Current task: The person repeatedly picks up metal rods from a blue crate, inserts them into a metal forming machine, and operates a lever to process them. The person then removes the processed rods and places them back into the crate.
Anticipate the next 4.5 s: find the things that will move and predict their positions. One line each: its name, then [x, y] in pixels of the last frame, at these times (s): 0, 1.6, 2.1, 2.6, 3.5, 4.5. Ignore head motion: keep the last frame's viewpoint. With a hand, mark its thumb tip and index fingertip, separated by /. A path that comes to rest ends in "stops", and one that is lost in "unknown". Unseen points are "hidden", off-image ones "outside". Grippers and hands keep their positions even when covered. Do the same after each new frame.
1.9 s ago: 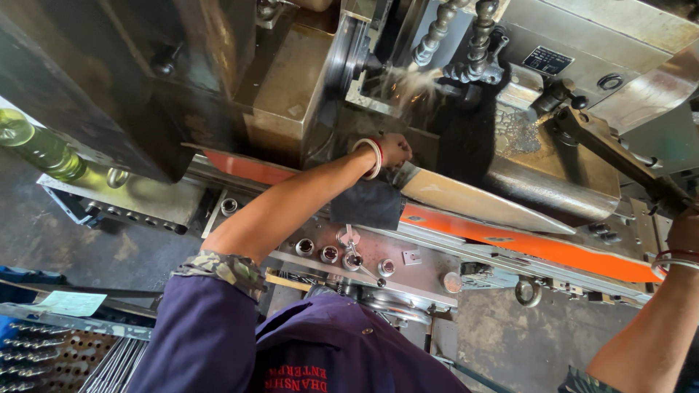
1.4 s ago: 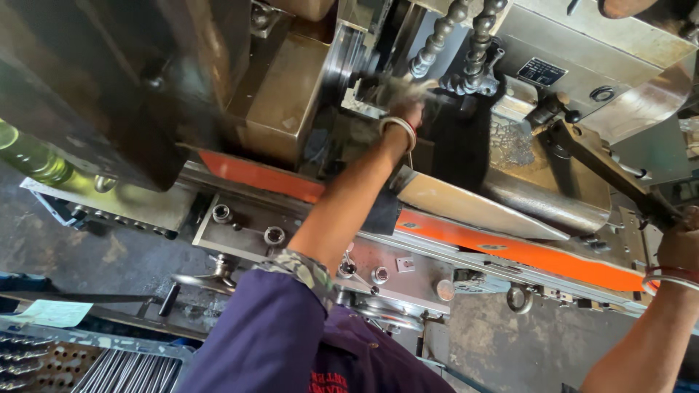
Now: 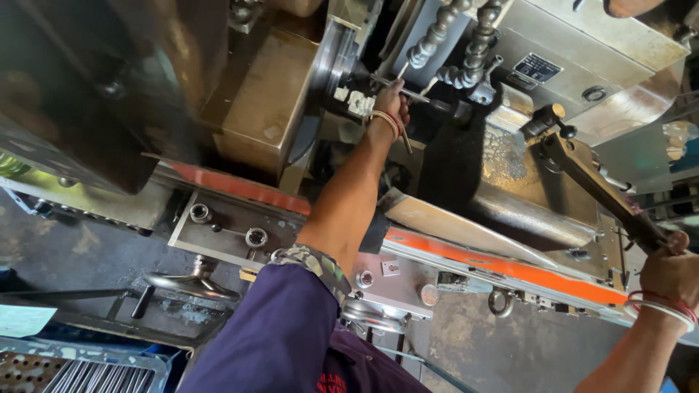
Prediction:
steel rod: [406, 92] [378, 106] [391, 102] [391, 100] [57, 270] [8, 372]
steel rod: [405, 138] [393, 108] [406, 95] [408, 91] hidden hidden
small metal rod clamp: [366, 79] [359, 102] [357, 99] [357, 94] [65, 272] outside
small metal rod clamp: hidden [381, 100] [380, 80] [380, 79] hidden hidden
left hand: [404, 64]/[403, 87] [398, 86]/[397, 94] [381, 72]/[378, 74] [388, 72]/[383, 66] [74, 243]/[88, 249] [33, 335]/[54, 345]

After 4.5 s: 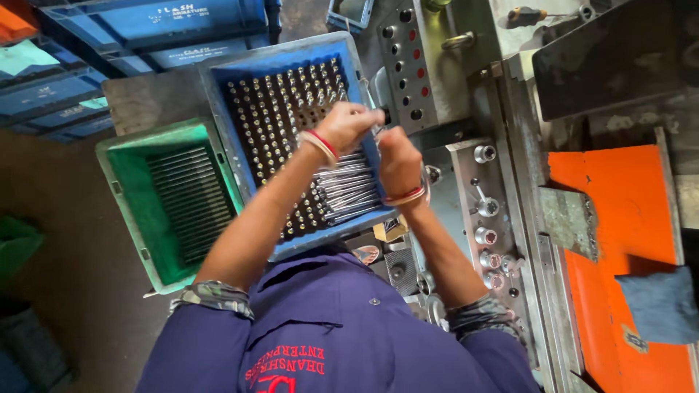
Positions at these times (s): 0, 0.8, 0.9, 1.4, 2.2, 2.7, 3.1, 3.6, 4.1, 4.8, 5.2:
steel rod: [355, 118] [291, 90] [295, 91] [300, 85] hidden hidden hidden hidden hidden hidden hidden
steel rod: hidden [336, 165] [337, 167] [353, 148] [365, 158] [403, 179] [401, 190] [374, 161] [332, 176] [335, 175] [482, 157]
small metal rod clamp: [380, 127] [372, 138] [371, 139] [367, 145] [394, 172] [415, 194] [408, 186] [388, 133] [342, 155] [344, 152] [495, 176]
left hand: [380, 114]/[371, 130] [303, 93]/[294, 96] [300, 91]/[300, 95] [310, 85]/[297, 90] [363, 111]/[370, 122] [416, 158]/[399, 169] [411, 172]/[399, 186] [394, 110]/[400, 125] [354, 138]/[356, 137] [357, 140]/[358, 141] [531, 131]/[527, 135]
right hand: [383, 138]/[382, 144] [349, 168]/[340, 158] [350, 170]/[341, 161] [366, 152]/[363, 139] [366, 181]/[377, 175] [418, 203]/[421, 196] [404, 208]/[403, 213] [430, 220]/[428, 236] [414, 343]/[402, 354] [393, 318]/[396, 325] outside

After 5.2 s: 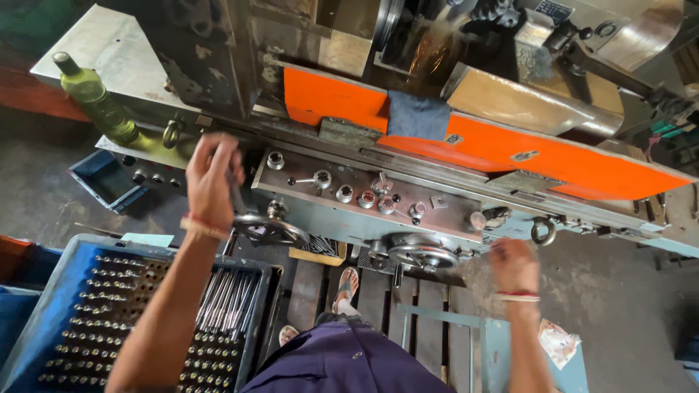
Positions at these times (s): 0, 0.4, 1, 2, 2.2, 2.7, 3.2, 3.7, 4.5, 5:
steel rod: hidden [449, 30] [449, 30] [449, 30] [449, 30] [449, 30] [448, 37] [442, 34] [443, 33] [413, 52]
steel rod: [234, 188] [378, 59] [425, 75] [429, 105] [424, 105] [436, 95] [445, 80] [442, 83] [448, 79] [425, 60]
small metal rod clamp: [272, 177] [379, 18] hidden hidden hidden hidden hidden hidden hidden [405, 47]
small metal rod clamp: hidden hidden hidden [415, 14] [415, 14] [415, 14] [415, 14] [415, 14] [421, 9] [402, 41]
left hand: [229, 144]/[233, 146] outside [450, 49]/[449, 47] [450, 97]/[447, 103] [455, 62]/[450, 65] [441, 40]/[445, 48] [437, 20]/[441, 30] [436, 25]/[438, 33] [420, 15]/[424, 19] [421, 44]/[423, 53]
right hand: [495, 248]/[497, 245] [684, 170]/[689, 169] [695, 110]/[692, 133] [694, 105]/[686, 123] [695, 111]/[685, 132] [696, 127]/[691, 148] outside/[693, 166] outside/[696, 165] [694, 147]/[688, 167] [696, 136]/[694, 158]

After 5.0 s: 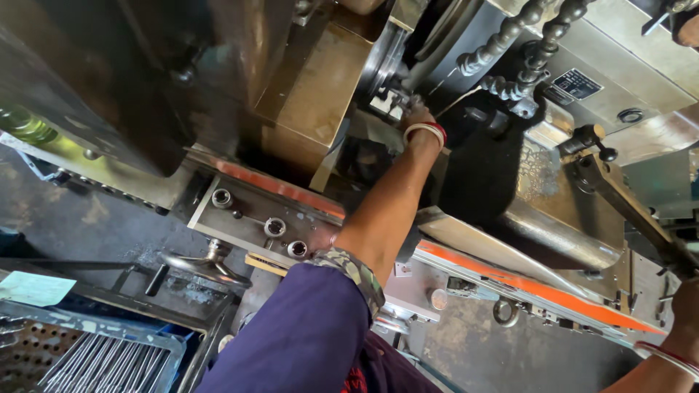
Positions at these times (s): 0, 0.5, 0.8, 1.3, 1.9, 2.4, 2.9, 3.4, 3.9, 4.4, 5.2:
long metal machine lever: [633, 210] [633, 220] [632, 223] [624, 209] [619, 211] [613, 210] [620, 208] [622, 210] hidden hidden hidden
steel rod: [406, 105] [425, 105] [427, 104] [431, 109] [429, 102] [430, 105] [431, 106] [429, 106] [351, 137] [37, 275] [40, 348]
steel rod: [421, 109] [440, 100] [442, 97] [443, 95] [440, 95] [441, 96] [438, 97] [441, 94] [437, 115] hidden hidden
small metal rod clamp: [391, 100] [394, 99] [396, 100] [400, 97] [398, 94] [397, 96] [399, 97] [397, 98] [341, 134] [60, 262] [26, 352]
left hand: [421, 89]/[421, 98] [417, 75]/[416, 74] [414, 74]/[414, 74] [424, 71]/[429, 70] [413, 63]/[422, 64] [415, 60]/[425, 58] [412, 58]/[421, 58] [440, 60]/[440, 63] [414, 115]/[393, 105] [84, 231]/[96, 240] [88, 297]/[97, 312]
right hand: [690, 267]/[680, 284] [688, 271]/[682, 295] [692, 283]/[679, 297] [681, 267]/[675, 297] [672, 273]/[677, 297] [682, 271]/[681, 299] outside/[684, 287] [691, 265]/outside [287, 259]/[290, 234] [211, 254]/[216, 237] [76, 327]/[98, 316]

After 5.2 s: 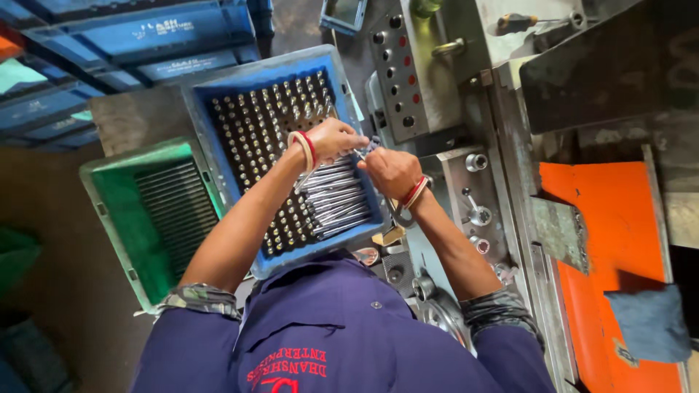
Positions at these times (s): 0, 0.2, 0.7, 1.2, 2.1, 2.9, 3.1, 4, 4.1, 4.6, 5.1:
steel rod: [352, 145] [312, 119] [293, 110] [303, 100] hidden hidden hidden hidden hidden hidden hidden
steel rod: hidden hidden [326, 182] [340, 161] [350, 177] [370, 200] [369, 203] [303, 174] [309, 174] [628, 205] [666, 270]
small metal rod clamp: [370, 146] [345, 146] [351, 153] [358, 161] hidden [383, 197] [383, 198] [307, 149] [314, 148] [674, 182] outside
left hand: [365, 136]/[355, 149] [335, 105]/[336, 123] [306, 114]/[293, 115] [314, 99]/[299, 103] [344, 125]/[353, 132] [381, 179]/[364, 196] [382, 182]/[366, 199] [311, 130]/[317, 132] [322, 128]/[325, 129] outside outside
right hand: [368, 153]/[376, 158] [347, 150]/[347, 150] [343, 185]/[339, 181] [352, 166]/[353, 154] [349, 202]/[364, 205] [376, 223]/[383, 212] [374, 223]/[382, 216] [409, 305]/[407, 317] [391, 349]/[396, 359] outside outside

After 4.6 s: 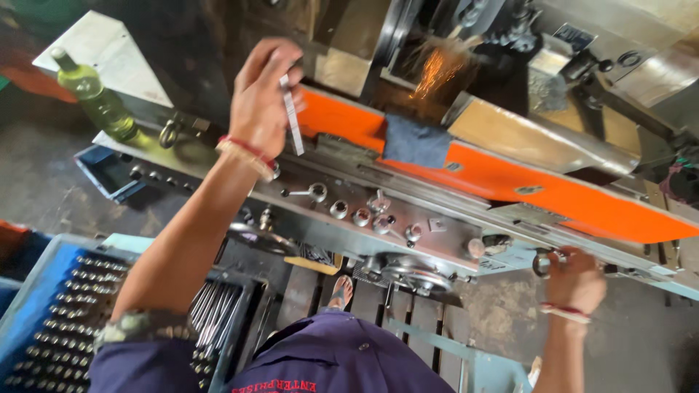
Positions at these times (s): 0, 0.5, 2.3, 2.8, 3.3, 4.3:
long metal machine lever: [639, 115] [642, 128] hidden hidden [638, 133] [643, 141]
steel rod: [292, 116] [425, 95] [434, 132] [430, 118] [440, 122] [450, 103]
small metal rod clamp: [284, 80] [430, 44] hidden hidden hidden hidden
left hand: [284, 55]/[291, 59] [449, 36]/[451, 38] [456, 127]/[453, 129] [444, 116]/[450, 108] [455, 59]/[453, 71] [446, 38]/[447, 57]
right hand: [553, 258]/[564, 256] outside unknown

